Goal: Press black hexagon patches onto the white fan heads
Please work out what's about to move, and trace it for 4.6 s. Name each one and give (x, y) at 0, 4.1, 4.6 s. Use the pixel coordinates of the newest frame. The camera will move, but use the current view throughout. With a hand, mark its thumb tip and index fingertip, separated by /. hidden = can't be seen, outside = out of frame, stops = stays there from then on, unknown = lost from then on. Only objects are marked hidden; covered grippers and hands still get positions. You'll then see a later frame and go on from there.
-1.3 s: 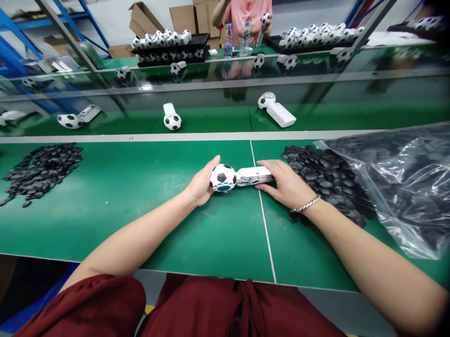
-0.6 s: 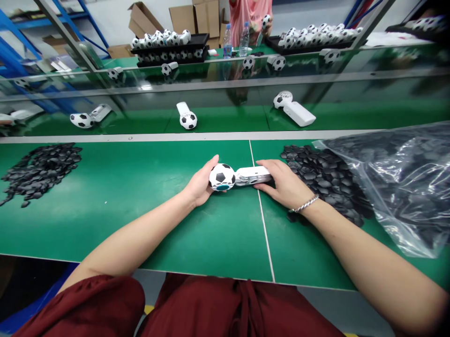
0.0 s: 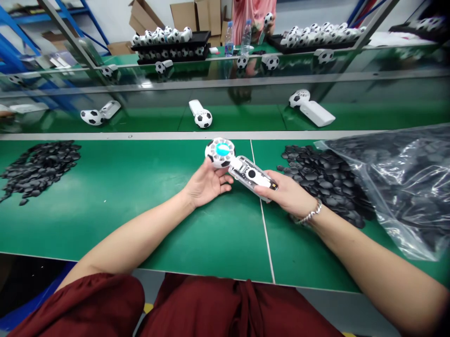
white soccer-ball handheld fan: (236, 166) (230, 187) (231, 174)
left hand: (213, 159)/(231, 164) (236, 209)/(244, 187) (238, 199)/(242, 178)
right hand: (251, 187)/(253, 182) (245, 214)/(240, 192) (242, 203)/(241, 189)

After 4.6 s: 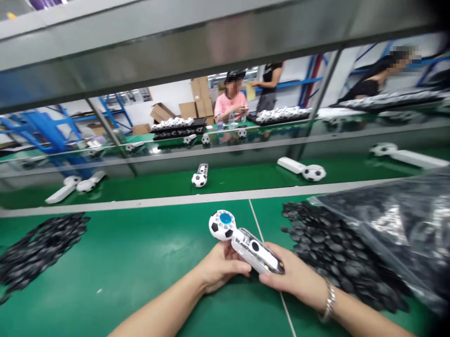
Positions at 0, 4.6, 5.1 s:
white soccer-ball handheld fan: (240, 241) (396, 158) (396, 158)
right hand: (258, 278)/(253, 257) (278, 236)/(272, 226) (280, 240)/(273, 232)

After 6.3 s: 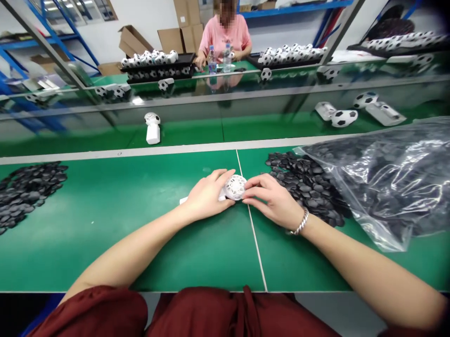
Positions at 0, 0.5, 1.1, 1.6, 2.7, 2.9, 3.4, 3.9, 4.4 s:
black hexagon patch: hidden hidden hidden hidden (253, 190) (251, 192) (242, 199) stops
left hand: (234, 201)/(235, 171) (240, 201)/(238, 176) (238, 198)/(237, 176) (217, 192)/(238, 179) (218, 189)/(238, 178) (217, 188)/(240, 178) (218, 190)/(239, 178) (244, 206)/(238, 177) (242, 205)/(238, 178)
right hand: (246, 200)/(244, 199) (243, 198)/(245, 195) (239, 197)/(238, 178) (270, 171)/(269, 171) (258, 192)/(253, 192) (253, 192)/(250, 191) (245, 200)/(244, 200) (241, 199)/(242, 199) (240, 201)/(242, 189)

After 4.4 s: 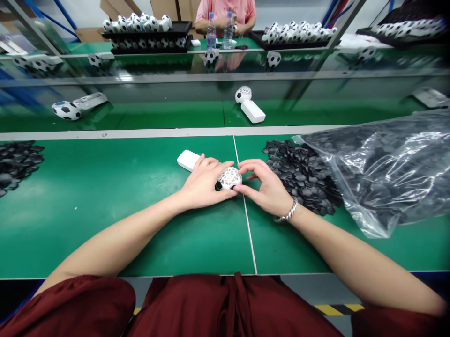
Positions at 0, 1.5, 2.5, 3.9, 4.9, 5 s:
white soccer-ball handheld fan: (219, 175) (218, 171) (219, 169) (221, 169) (223, 168) (225, 167)
black hexagon patch: hidden hidden (244, 170) (231, 185) hidden hidden
left hand: (237, 192)/(234, 165) (235, 200)/(234, 168) (222, 194)/(235, 172) (231, 192)/(236, 173) stops
right hand: (235, 188)/(238, 176) (258, 164)/(255, 164) (243, 175)/(240, 168) (230, 188)/(240, 176) (261, 170)/(258, 168) (261, 169)/(257, 167)

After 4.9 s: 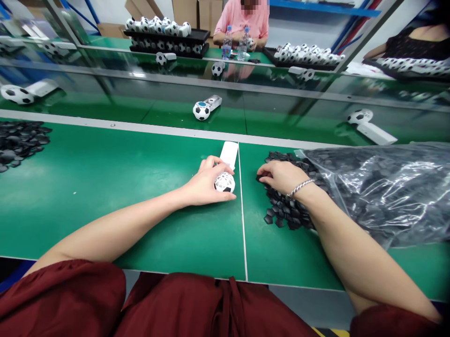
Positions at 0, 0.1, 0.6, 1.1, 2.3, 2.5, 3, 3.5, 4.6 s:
white soccer-ball handheld fan: (226, 171) (228, 171) (234, 173) stops
black hexagon patch: (259, 177) (258, 177) (251, 178) (242, 180) (235, 183) (234, 184) stops
left hand: (233, 198)/(233, 176) (230, 198)/(235, 177) (224, 195)/(234, 173) (231, 197)/(233, 173) (224, 192)/(235, 174) (225, 192)/(235, 174) (224, 193)/(235, 173) (232, 192)/(235, 173) (232, 190)/(235, 175)
right hand: (262, 178)/(259, 176) (262, 178)/(258, 176) (262, 180)/(260, 183) (247, 182)/(244, 183) (239, 183)/(234, 183) (238, 184)/(231, 183) (234, 189)/(231, 189) (233, 186)/(232, 188) (234, 185)/(234, 186)

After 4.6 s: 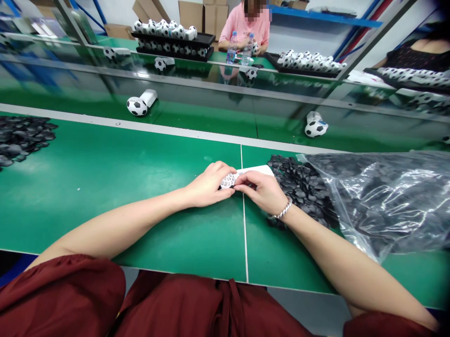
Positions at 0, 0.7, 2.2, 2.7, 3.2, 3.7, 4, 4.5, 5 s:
white soccer-ball handheld fan: (238, 177) (239, 178) (230, 167) (226, 163) (226, 160) stops
left hand: (234, 191)/(238, 177) (232, 197)/(238, 176) (224, 150)/(225, 164) (207, 143)/(221, 158) (212, 150)/(217, 155) (217, 168)/(217, 158) (218, 162)/(220, 156) stops
right hand: (237, 186)/(237, 187) (236, 187)/(237, 188) (246, 178)/(246, 157) (247, 177)/(246, 157) (247, 176)/(246, 156) (246, 176)/(247, 155) (245, 177)/(247, 158) stops

